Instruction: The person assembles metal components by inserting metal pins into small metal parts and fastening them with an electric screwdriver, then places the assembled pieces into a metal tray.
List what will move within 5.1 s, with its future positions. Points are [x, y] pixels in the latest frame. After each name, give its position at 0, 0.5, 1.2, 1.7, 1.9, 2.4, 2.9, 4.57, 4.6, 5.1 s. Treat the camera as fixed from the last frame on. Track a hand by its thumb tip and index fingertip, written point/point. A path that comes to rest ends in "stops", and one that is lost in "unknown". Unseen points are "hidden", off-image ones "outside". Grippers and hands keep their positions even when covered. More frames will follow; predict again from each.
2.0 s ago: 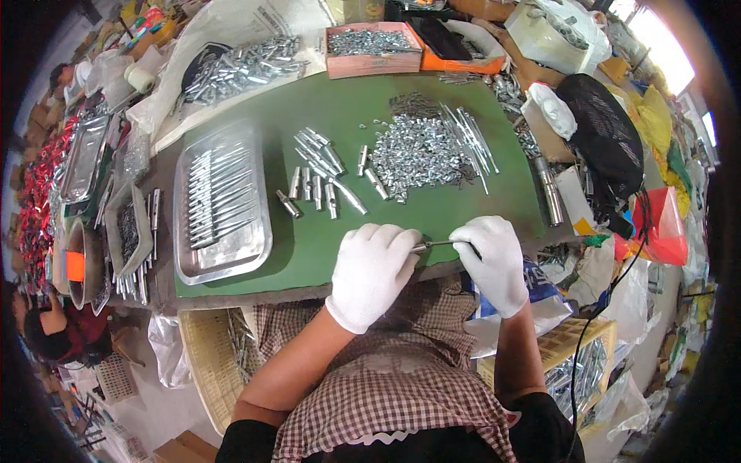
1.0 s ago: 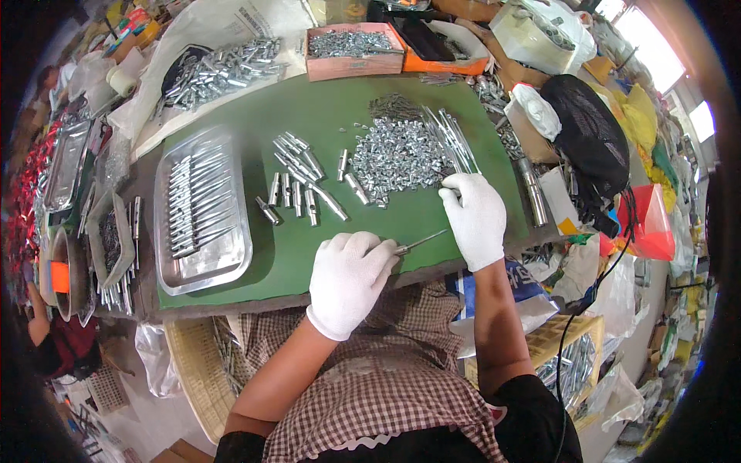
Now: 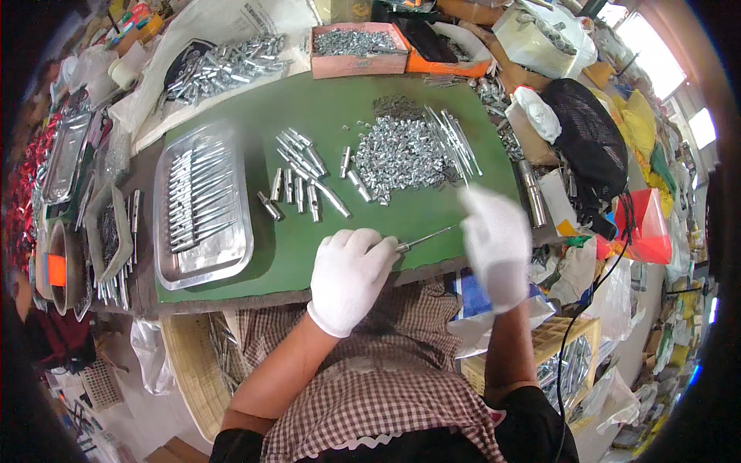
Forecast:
large steel cylinder tool: [533, 194] [496, 219] [520, 206] [537, 197] stops
chrome socket tube: [401, 248] [404, 248] [263, 250] [183, 249] [185, 246] [185, 253] stops
chrome socket tube: [338, 204] [338, 204] [338, 204] [338, 204] [338, 204] [368, 226] [394, 246] stops
thin metal pin: [430, 236] [434, 236] [433, 247] [212, 240] stops
thin metal pin: hidden hidden hidden [479, 150] [488, 161] [476, 248] [418, 241] [414, 241] [414, 240] [429, 232]
left hand: [389, 257]/[392, 245] [391, 257]/[398, 239] [399, 255]/[403, 247] [189, 250]/[188, 240] [186, 252]/[184, 237] [349, 219]/[357, 212] [385, 255]/[389, 246] stops
right hand: [470, 216]/[468, 204] [488, 239]/[506, 206] [502, 174]/[507, 162] [495, 163]/[499, 161] [506, 181]/[506, 177] [467, 250]/[464, 241] [439, 248]/[425, 237] [417, 244]/[411, 238] [415, 244]/[410, 238] [485, 213]/[486, 190]

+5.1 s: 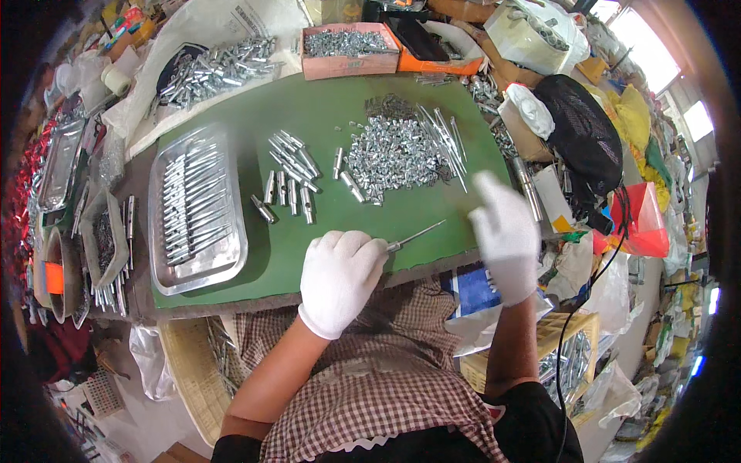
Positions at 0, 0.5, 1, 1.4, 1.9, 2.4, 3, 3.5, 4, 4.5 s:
large steel cylinder tool: [527, 189] [461, 238] [478, 225] [532, 195] stops
chrome socket tube: [391, 247] [394, 249] [392, 247] [387, 261] [381, 281] [376, 294] [359, 282] [187, 253] [185, 260] [183, 267]
chrome socket tube: [263, 208] [263, 208] [263, 208] [263, 208] [263, 208] [263, 208] [263, 208] [263, 208] [263, 208] [343, 243]
thin metal pin: [423, 231] [422, 236] [424, 233] [426, 242] [379, 229] [375, 234] [366, 237] [218, 237] [216, 245] [214, 254]
left hand: [379, 258]/[382, 248] [382, 258]/[385, 249] [380, 258]/[384, 245] [392, 249]/[394, 241] [362, 267]/[374, 257] [354, 273]/[374, 257] [348, 279]/[360, 267] [193, 259]/[192, 249] [258, 240]/[259, 230] [324, 250]/[331, 241]
right hand: [479, 210]/[480, 187] [457, 266]/[473, 223] [470, 251]/[491, 211] [490, 217]/[491, 207] [383, 241]/[367, 235] [374, 233]/[368, 231] [369, 244]/[366, 237] [434, 235]/[428, 235] [473, 164]/[476, 158] [473, 146]/[478, 147]

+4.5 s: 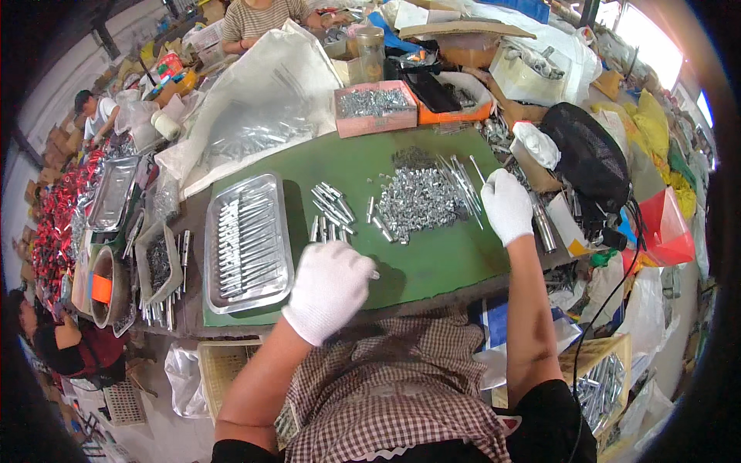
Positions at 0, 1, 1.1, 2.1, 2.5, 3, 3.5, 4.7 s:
large steel cylinder tool: [543, 226] [543, 226] [543, 226] [543, 226] [543, 226] [543, 226] [533, 206] [548, 226]
chrome socket tube: [372, 274] [414, 283] [414, 282] [406, 284] [408, 283] [410, 282] [412, 281] hidden
thin metal pin: [478, 170] [433, 277] [431, 277] hidden hidden hidden [439, 271] [445, 285]
left hand: [357, 282]/[363, 274] [403, 292]/[407, 283] [403, 293]/[407, 284] [396, 294]/[397, 288] [394, 292]/[393, 286] [396, 291]/[394, 285] [400, 290]/[402, 282] [419, 292]/[419, 283]
right hand: [487, 185]/[492, 185] [449, 275]/[448, 273] [447, 276]/[447, 274] [416, 282]/[410, 276] [404, 290]/[405, 283] [401, 290]/[404, 285] [535, 228]/[543, 204] [485, 218]/[492, 207]

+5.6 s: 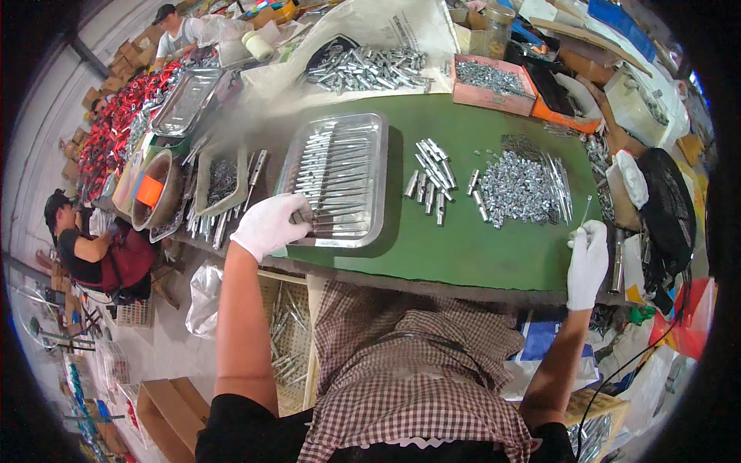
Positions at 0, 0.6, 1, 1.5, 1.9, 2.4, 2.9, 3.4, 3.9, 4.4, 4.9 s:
large steel cylinder tool: [617, 262] [617, 262] [617, 262] [617, 262] [617, 262] [617, 262] [617, 262] [617, 262] [617, 262] [541, 265] [564, 271]
chrome socket tube: [298, 216] [303, 233] [303, 233] [303, 233] hidden hidden hidden hidden hidden hidden hidden
chrome socket tube: [440, 208] [466, 240] [482, 261] [489, 263] stops
thin metal pin: [586, 212] [522, 265] [510, 265] [512, 267] [511, 267] [507, 266] [519, 262] [506, 265] [510, 262] [512, 262] [520, 262]
left hand: [306, 229]/[302, 219] [441, 222]/[443, 204] [466, 268]/[477, 243] [474, 273]/[480, 262] [474, 273]/[480, 263] [475, 273]/[480, 265] [477, 273]/[482, 264] [476, 273]/[481, 265] [471, 272]/[477, 263] [474, 271]/[478, 263] [479, 270]/[485, 260]
right hand: [580, 233]/[582, 228] [540, 272]/[540, 266] [530, 272]/[529, 267] [529, 272]/[529, 269] [527, 271]/[526, 268] [521, 267]/[522, 264] [551, 232]/[554, 229] [503, 268]/[503, 253] [527, 264]/[524, 243] [530, 292]/[552, 255] [547, 288]/[576, 258]

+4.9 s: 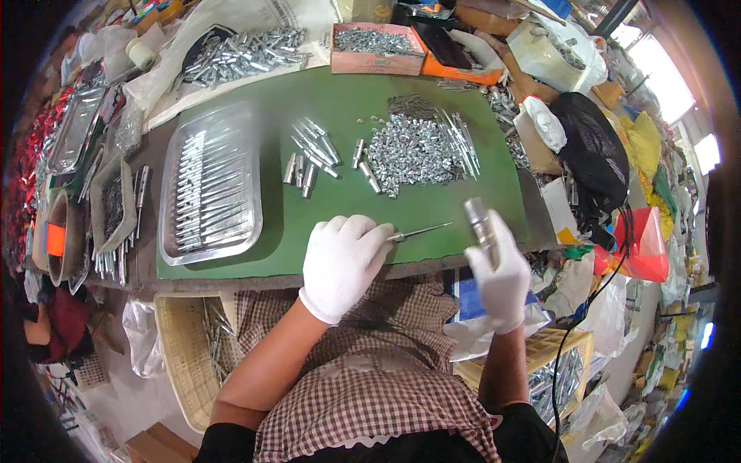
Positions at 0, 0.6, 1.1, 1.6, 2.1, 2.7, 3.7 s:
large steel cylinder tool: [482, 229] [541, 208] stops
white cloth: [545, 124] [542, 117] [462, 222] [555, 108] [548, 128] stops
chrome socket tube: [395, 237] [339, 225] [312, 222] [345, 245] [187, 244] stops
chrome socket tube: [308, 181] [308, 181] [308, 181] [308, 181] [308, 181] [308, 181] [395, 239]
thin metal pin: [428, 229] [380, 210] [343, 203] [374, 240] [223, 238] hidden [221, 241]
left hand: [384, 246]/[387, 235] [342, 223]/[342, 215] [304, 229]/[308, 217] [341, 250]/[345, 238] [191, 250]/[188, 240] [287, 222]/[291, 208] [379, 247]/[383, 239]
right hand: [466, 249]/[494, 213] [548, 139]/[562, 121] [464, 239]/[455, 226] [548, 134]/[557, 109] [448, 209]/[452, 188] [451, 208]/[453, 197] [470, 152]/[476, 150]

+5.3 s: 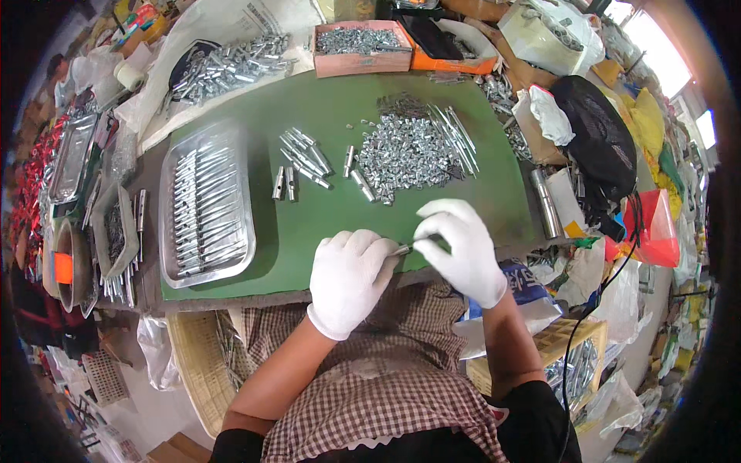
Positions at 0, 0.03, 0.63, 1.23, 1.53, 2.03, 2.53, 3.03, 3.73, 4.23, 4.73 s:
large steel cylinder tool: [546, 204] [546, 204] [546, 204] [546, 204] [543, 190] [436, 254] [488, 224] [533, 195] stops
chrome socket tube: [398, 251] [398, 250] [400, 249] [398, 250] [399, 250] [400, 249] [400, 249] [302, 254] [193, 256] [189, 271] [189, 271]
chrome socket tube: [278, 183] [278, 183] [278, 183] [278, 183] [278, 183] [278, 183] [278, 183] [278, 183] [278, 183] [330, 211] [386, 241]
thin metal pin: [421, 241] [422, 241] [421, 242] [413, 246] [430, 239] [439, 234] [432, 234] [433, 235] [232, 251] [223, 258] [223, 258]
thin metal pin: hidden hidden hidden hidden hidden hidden hidden [456, 111] [448, 199] [440, 199] [420, 233]
left hand: [388, 259]/[389, 251] [389, 259]/[389, 251] [389, 260]/[391, 251] [385, 259]/[388, 251] [387, 259]/[389, 251] [387, 257]/[389, 249] [388, 258]/[390, 249] [400, 254]/[399, 249] [192, 261]/[195, 257] [277, 182]/[280, 171] [379, 250]/[390, 233]
right hand: [425, 233]/[431, 229] [417, 246]/[423, 241] [424, 242]/[423, 233] [418, 247]/[421, 242] [534, 202]/[546, 176] [431, 276]/[440, 235] [498, 154]/[497, 147] [464, 124]/[472, 124] [468, 212]/[462, 199] [461, 215]/[453, 202] [450, 236]/[439, 227]

